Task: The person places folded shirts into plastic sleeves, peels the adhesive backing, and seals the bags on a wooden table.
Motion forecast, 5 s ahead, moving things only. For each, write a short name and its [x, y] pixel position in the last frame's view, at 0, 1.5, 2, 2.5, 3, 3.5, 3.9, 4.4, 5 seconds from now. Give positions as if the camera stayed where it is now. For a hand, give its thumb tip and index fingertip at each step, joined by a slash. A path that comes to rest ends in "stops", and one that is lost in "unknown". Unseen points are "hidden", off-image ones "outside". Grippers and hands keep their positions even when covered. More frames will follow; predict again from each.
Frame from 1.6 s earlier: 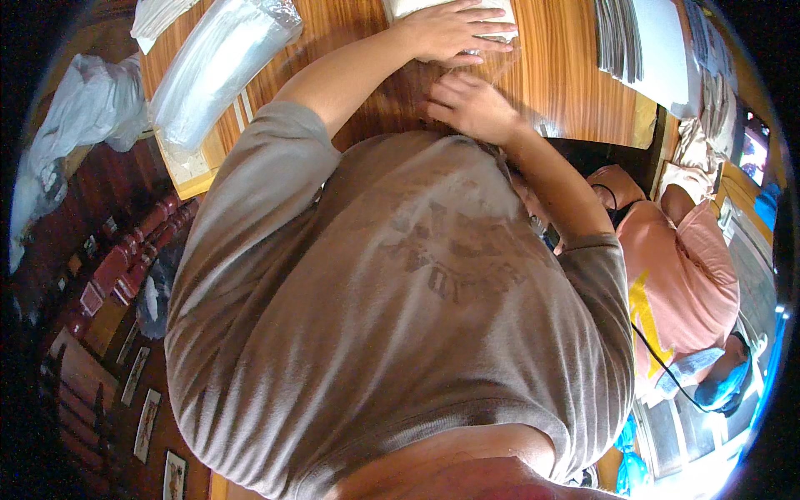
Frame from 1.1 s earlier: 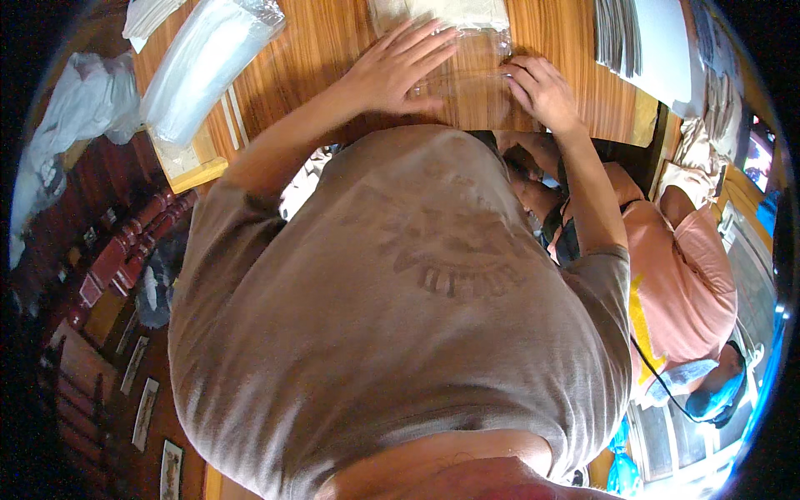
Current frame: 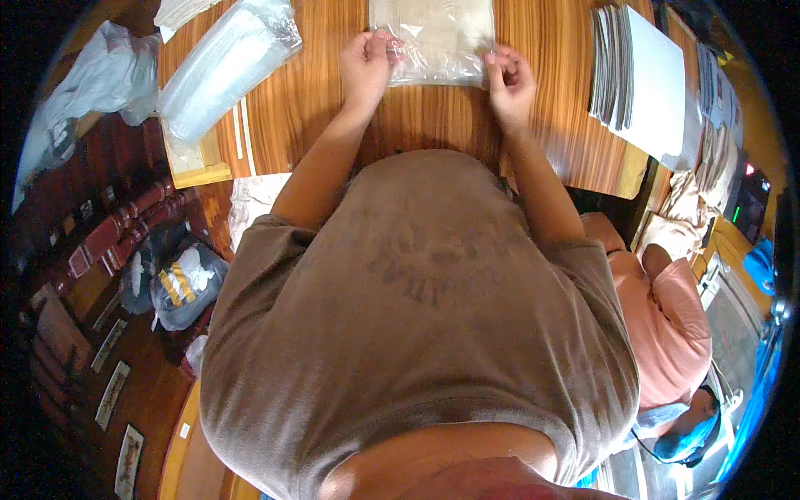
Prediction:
cream folded shirt in clear plastic bag: [432, 35] [433, 8] [433, 42] [433, 34] [436, 30] [433, 35] [426, 62] [424, 62] [411, 92]
left hand: [381, 33]/[392, 38] [434, 36]/outside [420, 29]/outside [444, 38]/[444, 7] [441, 32]/[442, 0] [375, 31]/[363, 25] [307, 31]/[354, 25] [361, 96]/[363, 90] [349, 101]/[340, 90]
right hand: [491, 54]/[495, 52] [419, 25]/outside [465, 39]/[467, 10] unknown

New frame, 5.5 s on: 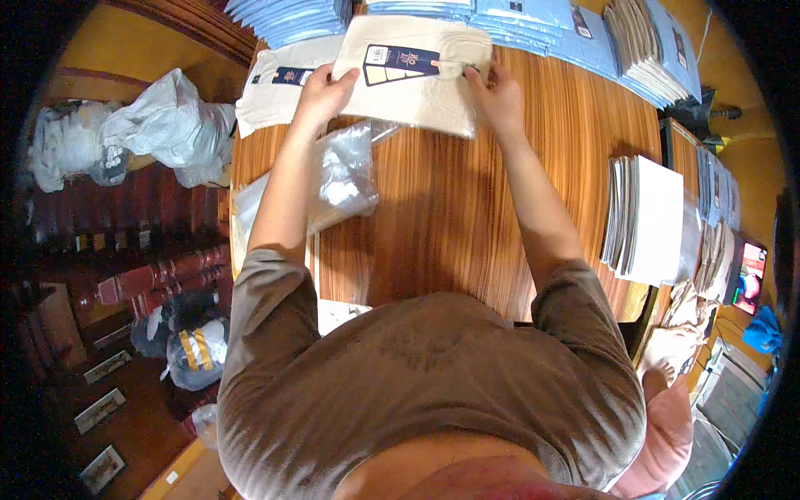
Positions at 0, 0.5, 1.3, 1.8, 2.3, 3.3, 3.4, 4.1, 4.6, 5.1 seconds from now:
cream folded shirt with navy tag: [282, 85] [282, 85] [299, 82] [298, 81] [301, 73] [473, 236] [475, 236] [488, 228] [483, 242] [483, 242]
clear plastic sleeve: hidden hidden hidden hidden hidden hidden hidden hidden [308, 198] [335, 173]
left hand: [357, 70]/[351, 72] [374, 50]/[362, 72] [261, 107]/[250, 103] [254, 107]/[250, 108] [305, 80]/[320, 55] [432, 256]/[434, 240] [446, 278]/[448, 264] [452, 284]/[442, 287] [393, 211]/[384, 202] [374, 151]/[374, 135]
right hand: [465, 71]/[477, 66] [446, 57]/[459, 64] [331, 74]/[346, 66] [316, 68]/[348, 63] [322, 61]/[342, 56] [510, 230]/[512, 209] [508, 209]/[510, 185] [527, 270]/[528, 271] [462, 171]/[469, 161] [435, 112]/[436, 113]

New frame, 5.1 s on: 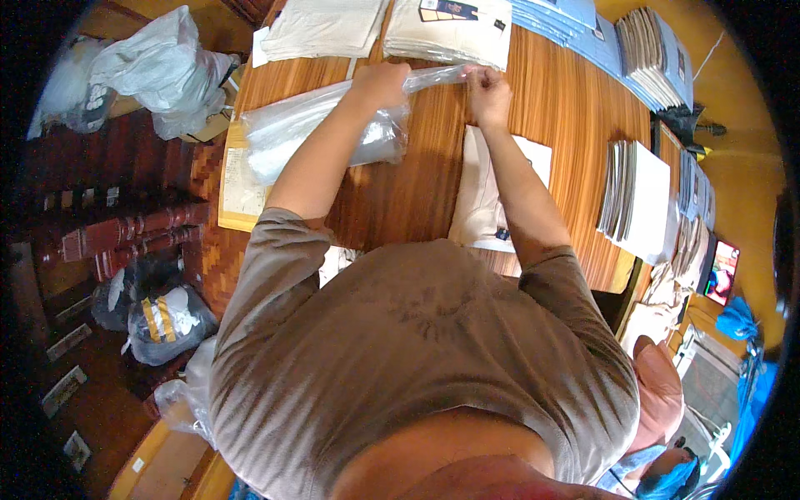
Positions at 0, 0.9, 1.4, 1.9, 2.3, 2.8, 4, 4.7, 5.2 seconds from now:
clear plastic sleeve: [362, 106] [595, 197] [551, 164] [522, 124] [504, 106] [512, 116] [513, 134] stops
left hand: [401, 95]/[402, 81] [543, 182]/[543, 163] [508, 124]/[516, 130] [472, 115]/[471, 115] [452, 117]/[445, 115] [462, 137]/[454, 130] [481, 166]/[481, 159] [486, 177]/[480, 161] [480, 176]/[480, 162]
right hand: [469, 70]/[468, 71] [654, 152]/[642, 142] [591, 152]/[579, 149] [539, 147]/[536, 147] [528, 137]/[530, 136] [548, 153]/[543, 153] [531, 191]/[541, 173] [531, 199]/[542, 198] [551, 212]/[560, 213]

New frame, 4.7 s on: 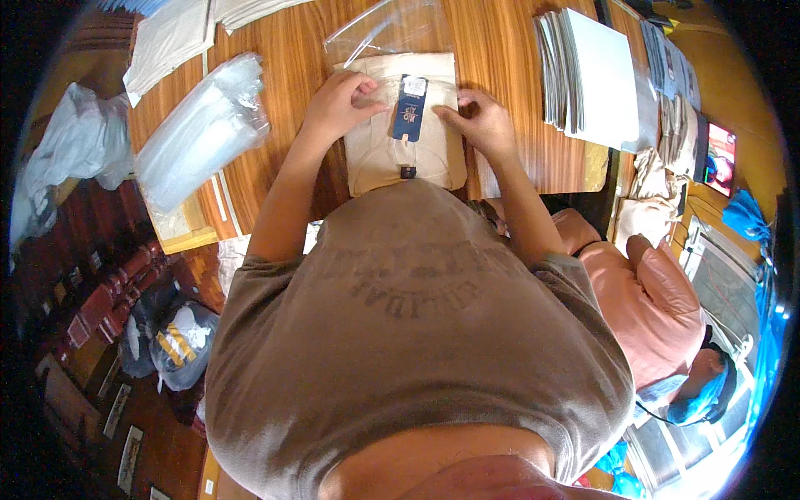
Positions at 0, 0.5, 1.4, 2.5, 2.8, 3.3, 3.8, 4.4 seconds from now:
cream folded shirt with navy tag: [402, 122] [402, 123] [398, 123] [368, 80] [357, 89] [364, 98] [454, 161] [371, 91]
clear plastic sleeve: [394, 50] [391, 50] [393, 60] [373, 85] [366, 95] [374, 107] [454, 147] [382, 92]
left hand: [381, 101]/[370, 86] [374, 103]/[369, 88] [346, 99]/[344, 87] [448, 174]/[467, 159] [403, 187]/[404, 117] [376, 167]/[388, 132] [383, 124]/[393, 110] [429, 118]/[430, 88]
right hand: [447, 107]/[464, 101] [479, 114]/[493, 112] [445, 95]/[447, 80] [404, 120]/[413, 117] [401, 109]/[398, 128] [391, 144]/[395, 156] [472, 171]/[500, 141] [419, 188]/[418, 177]

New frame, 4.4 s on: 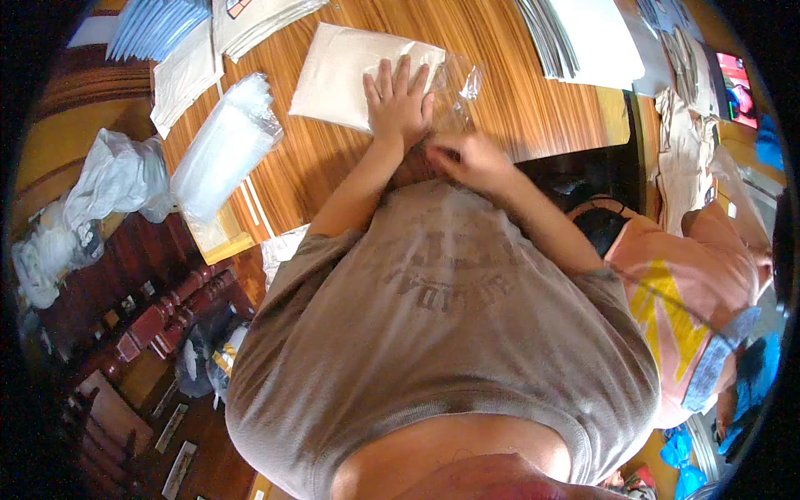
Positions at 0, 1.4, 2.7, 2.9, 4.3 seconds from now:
cream folded shirt with navy tag: [368, 80] [424, 54] [433, 71] [433, 73] [423, 102]
clear plastic sleeve: [382, 82] [429, 69] [435, 85] [436, 85] [426, 118]
left hand: [433, 98]/[427, 69] [471, 117]/[499, 103] [459, 109]/[482, 91] [463, 110]/[486, 87] [391, 196]/[404, 179]
right hand: [432, 163]/[430, 152] [500, 154]/[497, 133] [438, 150]/[437, 140] [449, 168]/[445, 159] [496, 172]/[477, 162]

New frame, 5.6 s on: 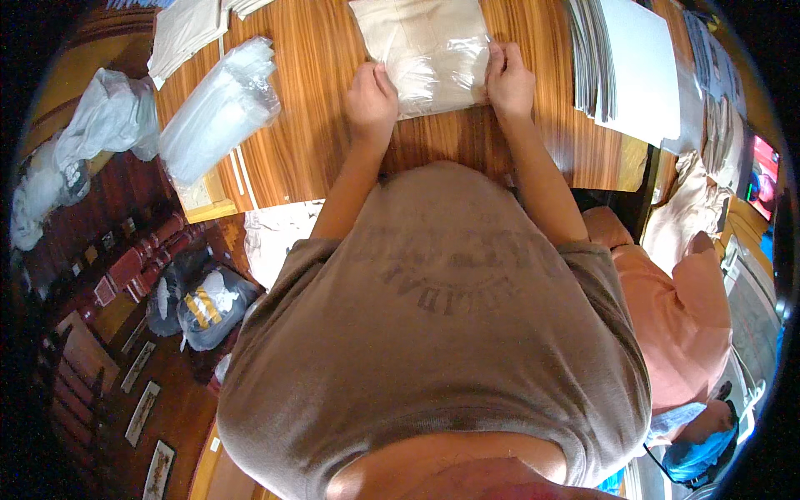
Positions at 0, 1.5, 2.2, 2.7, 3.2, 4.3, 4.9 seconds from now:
cream folded shirt with navy tag: [425, 52] [434, 53] [425, 45] [422, 67] [420, 69] [422, 105] [365, 41]
clear plastic sleeve: [426, 60] [435, 58] [426, 48] [422, 67] [419, 69] [422, 105] [365, 41]
right hand: [494, 46]/[496, 52] [419, 46]/[426, 39] [478, 42]/[503, 13] [415, 55]/[430, 18] [416, 55]/[430, 20] [492, 132]/[487, 105] [440, 24]/[446, 12]

